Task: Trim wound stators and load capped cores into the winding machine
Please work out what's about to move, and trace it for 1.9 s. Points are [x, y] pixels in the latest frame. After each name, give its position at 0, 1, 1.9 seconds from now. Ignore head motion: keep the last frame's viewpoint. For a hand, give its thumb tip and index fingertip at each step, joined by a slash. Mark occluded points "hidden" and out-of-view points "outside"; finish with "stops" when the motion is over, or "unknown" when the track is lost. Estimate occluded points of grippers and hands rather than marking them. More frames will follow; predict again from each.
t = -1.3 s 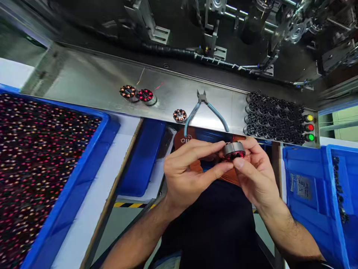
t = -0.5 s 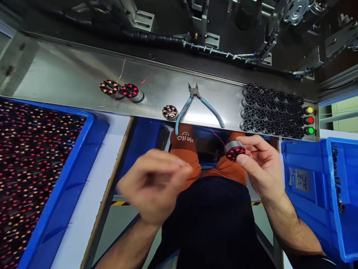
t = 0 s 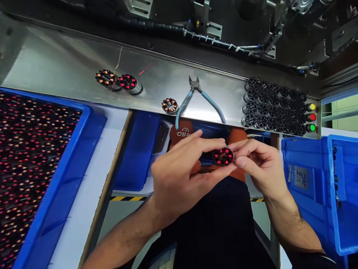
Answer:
red-wound stator: [223, 156] [225, 170] [213, 170]
left hand: [234, 160]/[229, 147] [230, 171]/[237, 160] [222, 174]/[226, 166]
right hand: [231, 160]/[237, 160] [226, 163]/[234, 160] [222, 176]/[219, 176]

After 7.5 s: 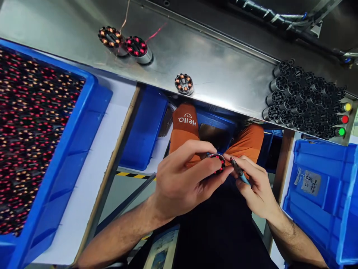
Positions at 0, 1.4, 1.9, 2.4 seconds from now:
red-wound stator: [216, 164] [225, 163] [229, 164] [229, 170]
blue-handled wire cutters: [238, 170] [239, 147] [268, 170] [268, 168]
left hand: [228, 164]/[221, 167] [202, 158]/[205, 159] [237, 177]/[233, 157] [234, 178]/[239, 164]
right hand: [237, 181]/[223, 156] [223, 170]/[227, 166] [224, 180]/[232, 162] [230, 171]/[232, 171]

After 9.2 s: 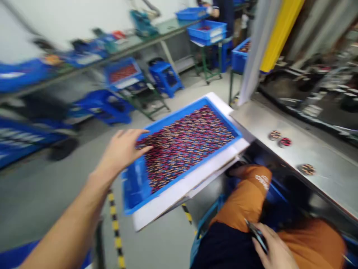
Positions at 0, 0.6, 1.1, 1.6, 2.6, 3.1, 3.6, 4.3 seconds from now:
red-wound stator: [285, 142] [285, 142] [285, 142] [285, 142] [282, 144] [330, 235] [331, 241] [325, 241]
blue-handled wire cutters: [256, 233] [283, 258] hidden hidden [281, 244] outside outside outside
left hand: [160, 144]/[156, 136] [312, 178]/[310, 173] [317, 171]/[309, 165] [320, 174]/[312, 169] [289, 150]/[286, 149] [346, 247]/[344, 242] [345, 251]/[341, 249] [336, 248]/[335, 247]
right hand: [256, 240]/[249, 229] [281, 261]/[272, 245] unknown

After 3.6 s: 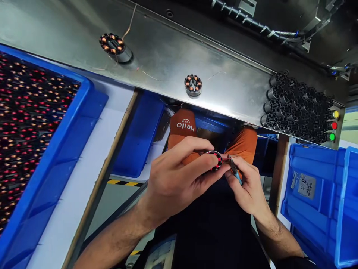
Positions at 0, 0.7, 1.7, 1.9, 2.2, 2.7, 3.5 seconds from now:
red-wound stator: [215, 161] [212, 163] [224, 165] [224, 164] [227, 165] [231, 171] [232, 177]
blue-handled wire cutters: [234, 167] [233, 169] [251, 155] [257, 164] [265, 162] [265, 162] [273, 177]
left hand: [225, 162]/[217, 165] [220, 163]/[214, 167] [174, 143]/[167, 136] [230, 183]/[222, 153] [234, 175]/[234, 156] [236, 178]/[237, 162] [242, 191]/[241, 172]
right hand: [225, 171]/[215, 158] [227, 175]/[215, 161] [223, 175]/[229, 166] [216, 174]/[229, 169] [233, 182]/[231, 157] [233, 171]/[233, 166] [235, 180]/[239, 179]

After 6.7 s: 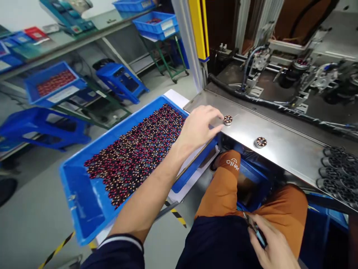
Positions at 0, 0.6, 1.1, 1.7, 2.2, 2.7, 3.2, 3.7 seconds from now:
copper-wound stator: [228, 120] [266, 185] [264, 196] [264, 199] [271, 220] [282, 212] [283, 221] [285, 216]
blue-handled wire cutters: [255, 228] [276, 221] [276, 215] [277, 220] [286, 208] [316, 231] [317, 229] [326, 229]
left hand: [222, 126]/[221, 122] [266, 188]/[266, 188] [269, 199]/[265, 199] [270, 202]/[264, 202] [265, 217]/[267, 214] [291, 233]/[282, 205] [284, 235]/[287, 218] [289, 233]/[294, 214]
right hand: [251, 228]/[245, 220] [269, 221]/[258, 208] [267, 217]/[258, 195] [268, 217]/[257, 204] [270, 225]/[267, 220] [270, 219]/[282, 219] [281, 221]/[281, 213] [288, 218]/[290, 221]

